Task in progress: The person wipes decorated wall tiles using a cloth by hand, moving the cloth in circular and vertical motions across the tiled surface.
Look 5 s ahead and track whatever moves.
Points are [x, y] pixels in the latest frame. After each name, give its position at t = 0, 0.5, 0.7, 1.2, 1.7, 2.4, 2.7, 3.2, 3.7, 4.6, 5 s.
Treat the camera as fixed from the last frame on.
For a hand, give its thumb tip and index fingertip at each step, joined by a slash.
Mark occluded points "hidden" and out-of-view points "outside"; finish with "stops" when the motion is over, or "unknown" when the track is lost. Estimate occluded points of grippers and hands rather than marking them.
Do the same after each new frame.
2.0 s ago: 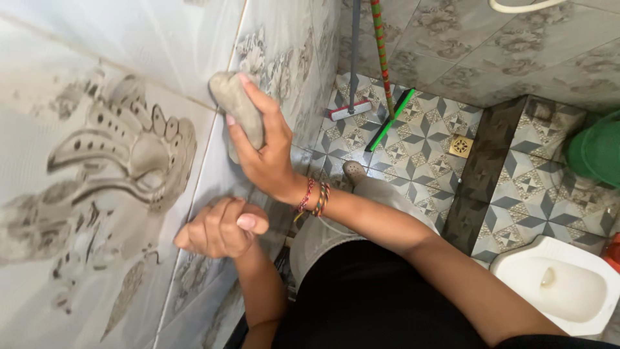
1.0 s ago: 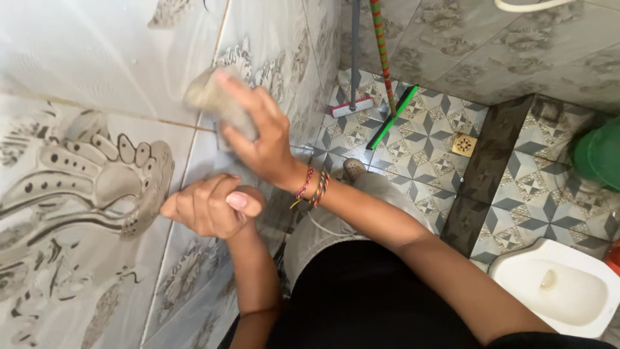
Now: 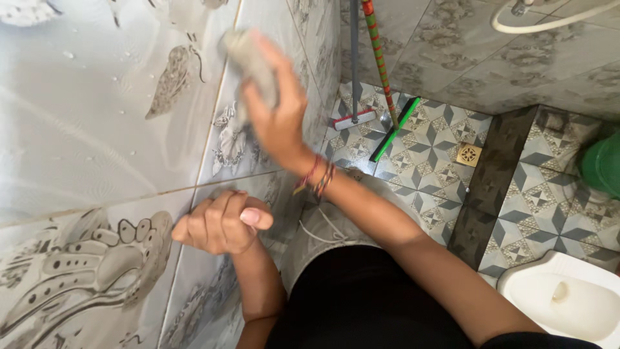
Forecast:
folded grey cloth: [250, 68] [234, 58] [251, 32] [279, 22] [314, 47] [263, 60] [313, 57] [181, 110] outside [157, 32] [189, 16]
left hand: [241, 207]/[238, 191] [235, 201]/[231, 187] [235, 204]/[231, 189] [223, 198]/[222, 184] [224, 199]/[219, 186] [223, 193]/[219, 179] [219, 192]/[216, 181] [211, 187]/[210, 177] [204, 191]/[210, 184] [227, 225]/[225, 192] [196, 300]/[201, 236]
right hand: [251, 83]/[261, 47] [236, 74]/[256, 33] [247, 42]/[262, 2] [273, 35]/[288, 6] [306, 56]/[320, 39] [265, 77]/[277, 38] [308, 62]/[321, 47] [203, 114]/[195, 66] outside [171, 63]/outside [187, 61]/[180, 8]

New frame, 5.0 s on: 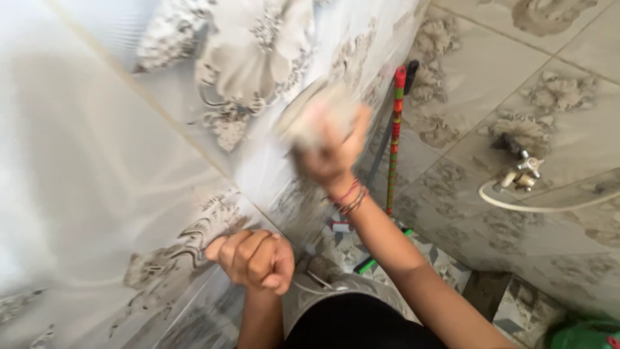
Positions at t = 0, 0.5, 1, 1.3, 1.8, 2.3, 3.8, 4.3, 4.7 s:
folded grey cloth: [318, 116] [302, 106] [336, 21] [242, 163] [220, 166] [350, 26] outside [241, 88] outside
left hand: [268, 274]/[274, 237] [268, 255]/[276, 230] [272, 255]/[278, 230] [274, 257]/[276, 230] [267, 262]/[270, 235] [261, 275]/[275, 238] [297, 241]/[292, 218] [276, 209]/[279, 198] [279, 216]/[286, 207]
right hand: [304, 135]/[318, 113] [294, 136]/[312, 96] [328, 32]/outside [241, 183]/[224, 171] [235, 191]/[200, 172] [340, 45]/[369, 2] outside [236, 164]/[209, 126] outside

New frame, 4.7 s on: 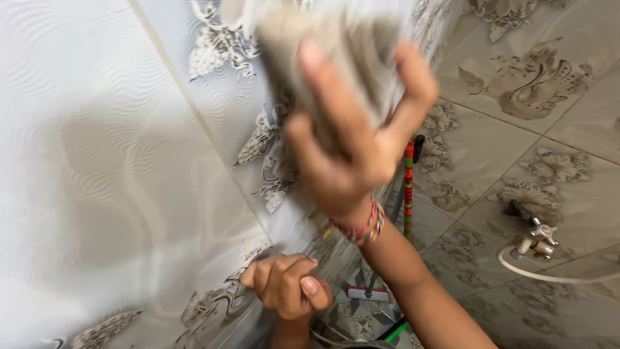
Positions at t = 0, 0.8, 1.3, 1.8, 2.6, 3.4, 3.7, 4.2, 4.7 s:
folded grey cloth: [334, 73] [254, 142] [372, 18] [368, 37] [363, 62] [251, 176] [353, 79] [295, 148] [397, 69]
left hand: [306, 273]/[310, 263] [301, 284]/[304, 256] [300, 278]/[307, 262] [295, 284]/[301, 262] [293, 283]/[297, 261] [294, 284]/[297, 263] [296, 294]/[300, 269] [302, 287]/[302, 268] [299, 282]/[301, 265]
right hand: [298, 110]/[318, 76] [236, 154]/[241, 117] outside outside [354, 77]/[388, 47] [295, 149]/[317, 114] [337, 99]/[369, 69] [304, 147]/[320, 116] [382, 58]/[418, 34]

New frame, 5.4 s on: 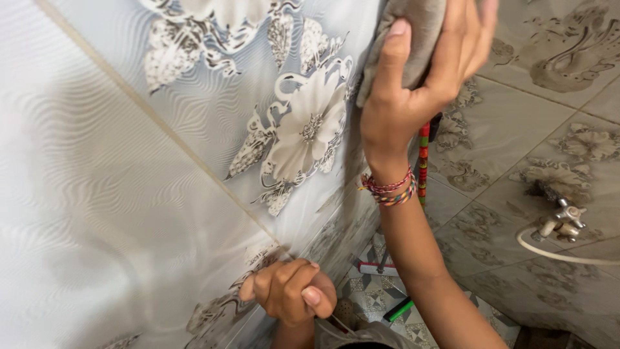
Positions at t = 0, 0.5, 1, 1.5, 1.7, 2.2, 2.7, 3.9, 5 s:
folded grey cloth: [415, 41] [319, 157] [346, 51] [319, 50] [255, 140] [315, 63] [337, 40] [306, 170] [429, 13]
left hand: [307, 284]/[311, 265] [308, 289]/[310, 267] [315, 280]/[316, 263] [311, 283]/[314, 266] [307, 285]/[308, 269] [304, 291]/[308, 274] [305, 285]/[308, 272] [304, 282]/[305, 267] [294, 288]/[301, 267]
right hand: [394, 40]/outside [282, 178]/[314, 160] [306, 80]/[335, 17] [262, 57]/outside [244, 165]/[254, 117] [233, 113]/[254, 32] [277, 93]/[304, 24] [286, 190]/[295, 171] outside

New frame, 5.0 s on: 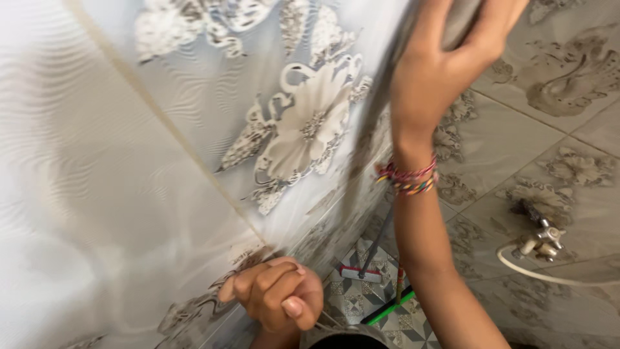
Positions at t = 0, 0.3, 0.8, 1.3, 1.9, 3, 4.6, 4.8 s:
folded grey cloth: [457, 21] [372, 104] [408, 64] [413, 18] [392, 94] [367, 154] hidden [297, 207]
left hand: [290, 294]/[297, 272] [283, 309]/[292, 279] [284, 310]/[293, 280] [286, 308]/[295, 279] [266, 325]/[278, 297] [256, 303]/[258, 291] [241, 300]/[245, 291] [241, 298]/[244, 289]
right hand: outside [346, 117]/[378, 75] [383, 81]/[434, 51] outside [364, 92]/[402, 63] [354, 145]/[376, 131] unknown

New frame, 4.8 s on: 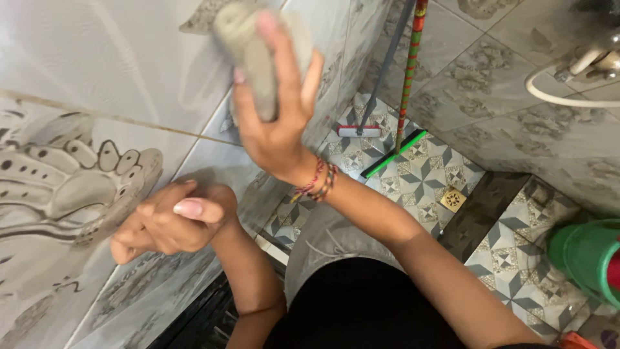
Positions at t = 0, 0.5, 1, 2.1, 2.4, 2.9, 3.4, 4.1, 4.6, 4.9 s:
folded grey cloth: [260, 56] [345, 34] [281, 100] [332, 66] [334, 71] [327, 81] [343, 41] [334, 92] [269, 128] [297, 125]
left hand: [177, 200]/[188, 185] [183, 199]/[190, 184] [184, 203]/[189, 183] [190, 213]/[193, 196] [188, 208]/[190, 188] [195, 224]/[202, 202] [258, 167]/[248, 166] [261, 163]/[248, 161] [251, 175]/[245, 174] [254, 174]/[245, 172]
right hand: [264, 62]/[294, 30] [343, 19]/[366, 3] [262, 114]/[292, 93] [323, 74]/[340, 59] [327, 75]/[341, 67] [322, 86]/[339, 78] [335, 50]/[353, 39] [331, 91]/[340, 87] [256, 147]/[282, 124] [288, 136]/[307, 121]

